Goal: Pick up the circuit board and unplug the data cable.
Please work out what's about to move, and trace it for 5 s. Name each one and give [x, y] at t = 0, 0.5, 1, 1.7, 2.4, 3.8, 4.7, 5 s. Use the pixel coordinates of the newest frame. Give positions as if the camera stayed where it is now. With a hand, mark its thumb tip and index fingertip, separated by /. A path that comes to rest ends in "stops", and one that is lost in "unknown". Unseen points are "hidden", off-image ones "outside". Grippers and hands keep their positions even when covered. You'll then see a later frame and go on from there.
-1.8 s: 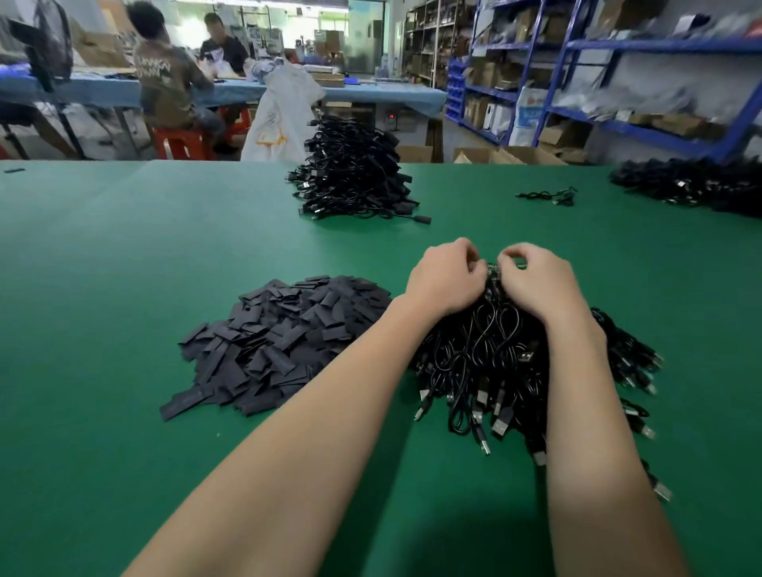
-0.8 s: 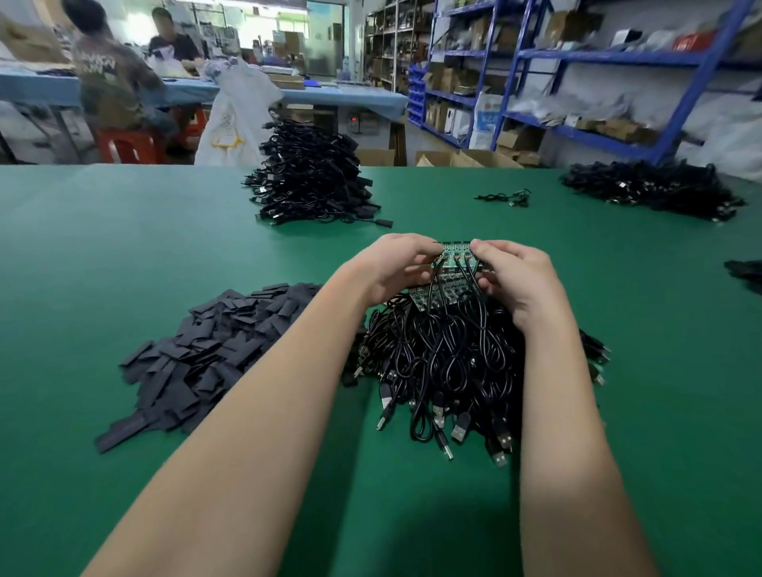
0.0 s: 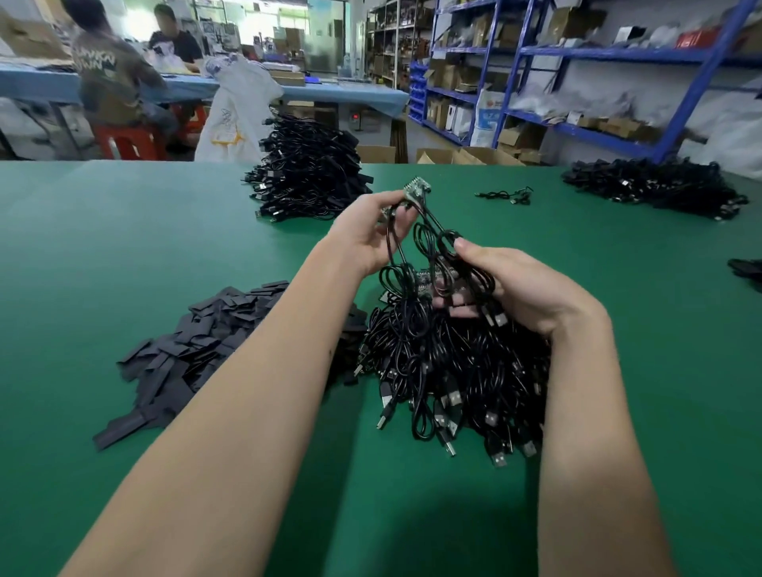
circuit board strip with black cables: [426, 244] [393, 240] [315, 224] [215, 285] [213, 334] [145, 321] [158, 354] [156, 348]
black USB cable with small board: hidden hidden hidden hidden hidden [254, 299] [278, 338] [269, 338]
left hand: [410, 202]/[412, 205] [395, 180]/[396, 183] [325, 166]/[326, 173] [263, 215]/[255, 220] [262, 270]/[265, 270] [214, 232]/[215, 237] [228, 252]/[230, 258] [212, 245]/[217, 253]
right hand: [449, 239]/[432, 264] [371, 245]/[369, 255] [389, 278]/[396, 267] [257, 271]/[269, 280] [262, 268]/[266, 267] [275, 253]/[279, 255] [249, 288]/[254, 284] [287, 263]/[287, 263]

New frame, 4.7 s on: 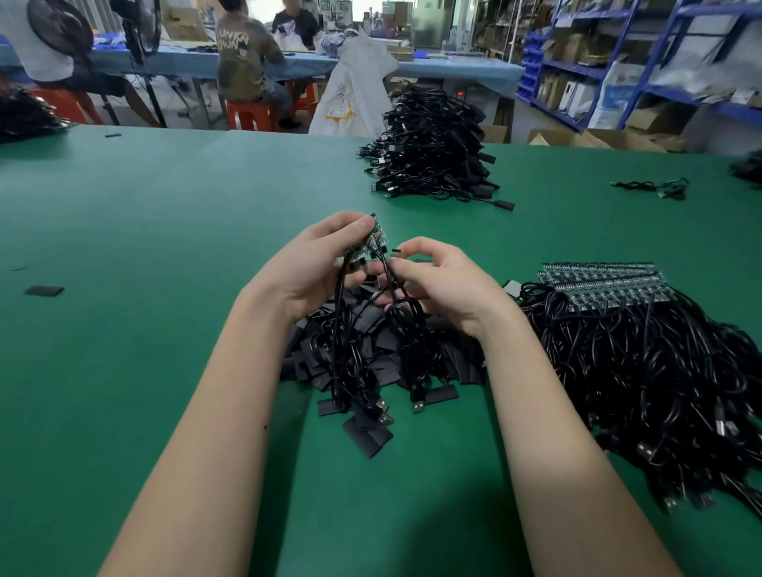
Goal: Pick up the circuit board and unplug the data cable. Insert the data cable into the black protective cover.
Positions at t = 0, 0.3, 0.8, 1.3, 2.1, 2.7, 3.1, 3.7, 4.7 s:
circuit board strip with black cables: [349, 315] [349, 309] [308, 333] [339, 363] stops
black USB cable with small board: [407, 315] [396, 313] [425, 304] [408, 311] [394, 327] [382, 325] [379, 326] [374, 322] [371, 323]
flat black protective cover: hidden hidden hidden hidden [435, 319] [446, 268] [462, 248] [455, 250] [435, 260]
left hand: [375, 222]/[378, 228] [363, 213]/[367, 222] [331, 239]/[333, 249] [382, 234]/[381, 236] [412, 266]/[410, 265] [406, 265]/[406, 263] [411, 273]/[418, 274] [409, 272]/[418, 273] [409, 273]/[405, 266]
right hand: [386, 261]/[391, 257] [424, 239]/[423, 240] [447, 230]/[446, 233] [428, 236]/[433, 237] [433, 330]/[425, 314] [437, 277]/[440, 261] [451, 249]/[458, 236] [445, 255]/[450, 245] [427, 268]/[429, 258]

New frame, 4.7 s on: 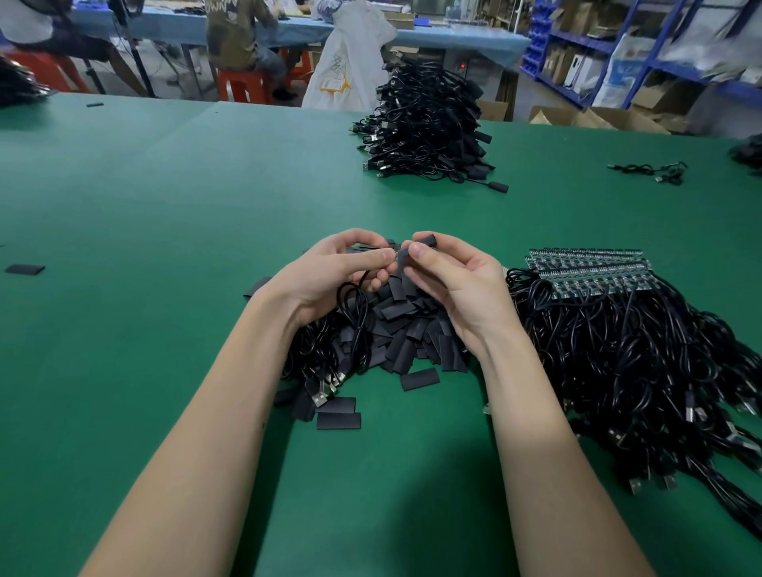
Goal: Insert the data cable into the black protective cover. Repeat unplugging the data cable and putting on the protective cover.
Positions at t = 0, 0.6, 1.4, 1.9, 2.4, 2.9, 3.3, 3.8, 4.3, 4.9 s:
circuit board strip with black cables: [312, 351] [312, 351] [312, 351] [312, 351] [312, 351] [312, 351] [312, 351] [312, 351] [312, 351] [291, 324]
black USB cable with small board: [354, 307] [360, 300] [360, 301] [369, 300] [370, 296] [392, 284] [386, 201] [399, 213] [385, 214] [385, 214]
flat black protective cover: [419, 245] [432, 236] [427, 239] [429, 233] [430, 231] [455, 228] [450, 189] [437, 214] stops
left hand: [392, 257]/[389, 250] [398, 254]/[396, 249] [404, 258]/[402, 251] [407, 260]/[403, 247] [408, 252]/[407, 249] [410, 267]/[414, 261] [397, 204]/[410, 198] [401, 216]/[404, 197] [358, 209]/[362, 212] [336, 226]/[340, 233]
right hand: [411, 253]/[413, 242] [426, 238]/[427, 233] [423, 239]/[423, 237] [426, 233]/[436, 213] [423, 232]/[435, 209] [455, 230]/[464, 219] [454, 239]/[448, 235] [435, 245]/[428, 245] [428, 246]/[423, 246] [298, 327]/[298, 303]

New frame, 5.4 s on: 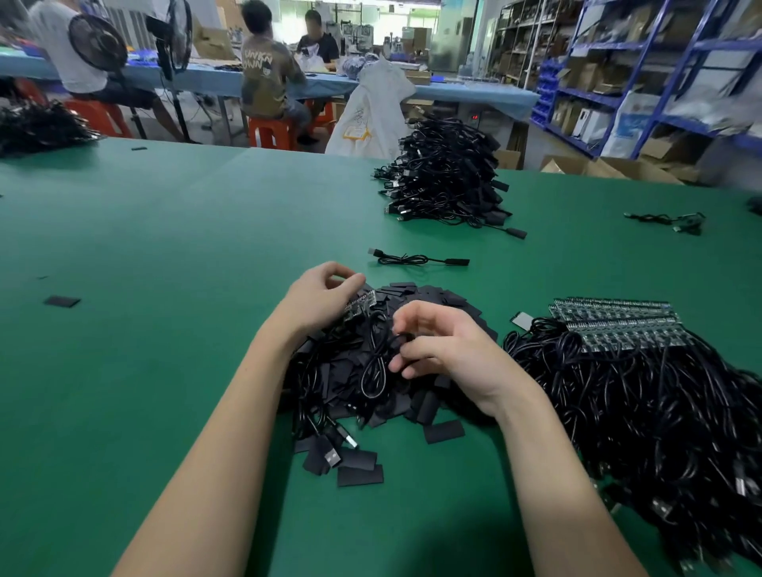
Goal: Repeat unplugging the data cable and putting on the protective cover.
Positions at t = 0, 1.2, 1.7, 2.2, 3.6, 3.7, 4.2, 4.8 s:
circuit board strip with black cables: [351, 345] [381, 342] [377, 346] [369, 343] [336, 408] stops
black USB cable with small board: hidden hidden hidden [399, 375] [385, 366] stops
flat black protective cover: hidden hidden hidden hidden hidden [422, 333] [436, 299] [462, 282]
left hand: [362, 272]/[360, 279] [414, 295]/[416, 291] [413, 296]/[419, 296] [412, 292]/[415, 293] [403, 294]/[406, 288] [406, 297]/[410, 291] [421, 298]/[428, 294] [425, 300]/[433, 296]
right hand: [403, 356]/[397, 338] [413, 301]/[414, 298] [413, 303]/[412, 299] [417, 292]/[413, 288] [415, 329]/[420, 315] [413, 332]/[419, 323] [433, 305]/[431, 287] [452, 288]/[456, 276]

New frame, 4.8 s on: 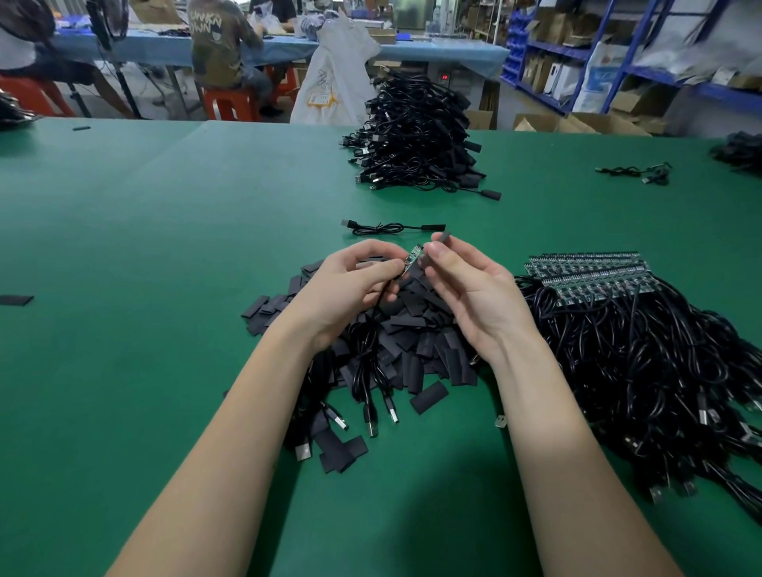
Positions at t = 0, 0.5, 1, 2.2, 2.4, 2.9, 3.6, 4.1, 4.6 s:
black USB cable with small board: [363, 339] [363, 339] [361, 339] [364, 333] [363, 333] [364, 331] [366, 331] [377, 321] [400, 208]
flat black protective cover: [437, 245] [444, 237] [442, 245] [433, 246] [429, 245] [423, 243] [426, 247] [458, 241] [452, 220]
left hand: [401, 267]/[408, 262] [405, 271]/[413, 267] [407, 273]/[415, 269] [417, 274]/[414, 265] [413, 272]/[410, 265] [413, 268]/[402, 258] [411, 273]/[404, 271] [415, 281]/[412, 290] [404, 207]/[407, 212]
right hand: [426, 252]/[430, 240] [437, 243]/[441, 231] [440, 250]/[439, 235] [425, 251]/[428, 243] [420, 253]/[423, 240] [418, 244]/[429, 220] [418, 248]/[430, 229] [454, 237]/[463, 228] [467, 243]/[448, 246]

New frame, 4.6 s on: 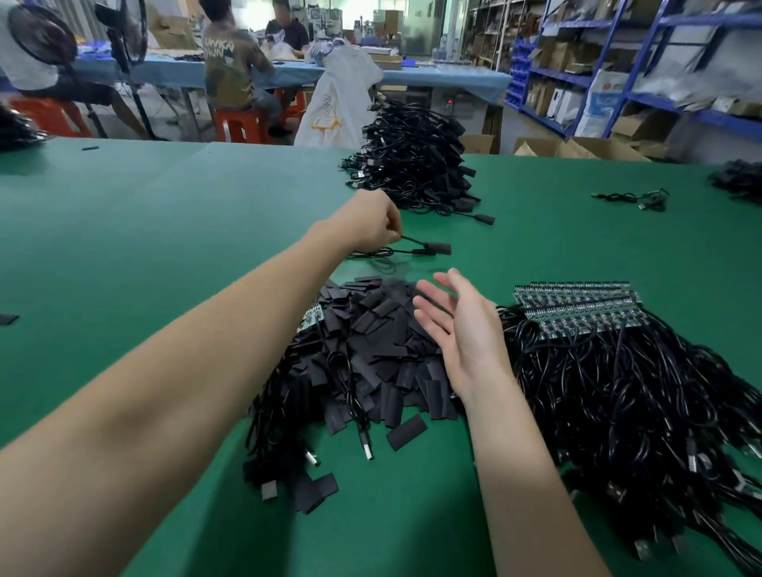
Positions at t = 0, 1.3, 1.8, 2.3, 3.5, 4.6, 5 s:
circuit board strip with black cables: [283, 399] [278, 375] [275, 373] [312, 359] [268, 413] stops
black USB cable with small board: [387, 234] [347, 254] stops
flat black protective cover: [438, 247] [409, 259] stops
flat black protective cover: hidden hidden hidden hidden hidden [393, 327] [395, 292]
left hand: [392, 233]/[395, 237] [317, 281]/[321, 291] [330, 305]/[325, 314] [367, 289]/[370, 285] [376, 292]/[373, 292] [375, 295]/[368, 281] [388, 288]/[378, 281]
right hand: [451, 272]/[432, 274] [315, 349]/[328, 344] [335, 348]/[349, 337] [365, 295]/[369, 291] [396, 286]/[384, 276] [390, 331]/[387, 317] [394, 307]/[395, 293]

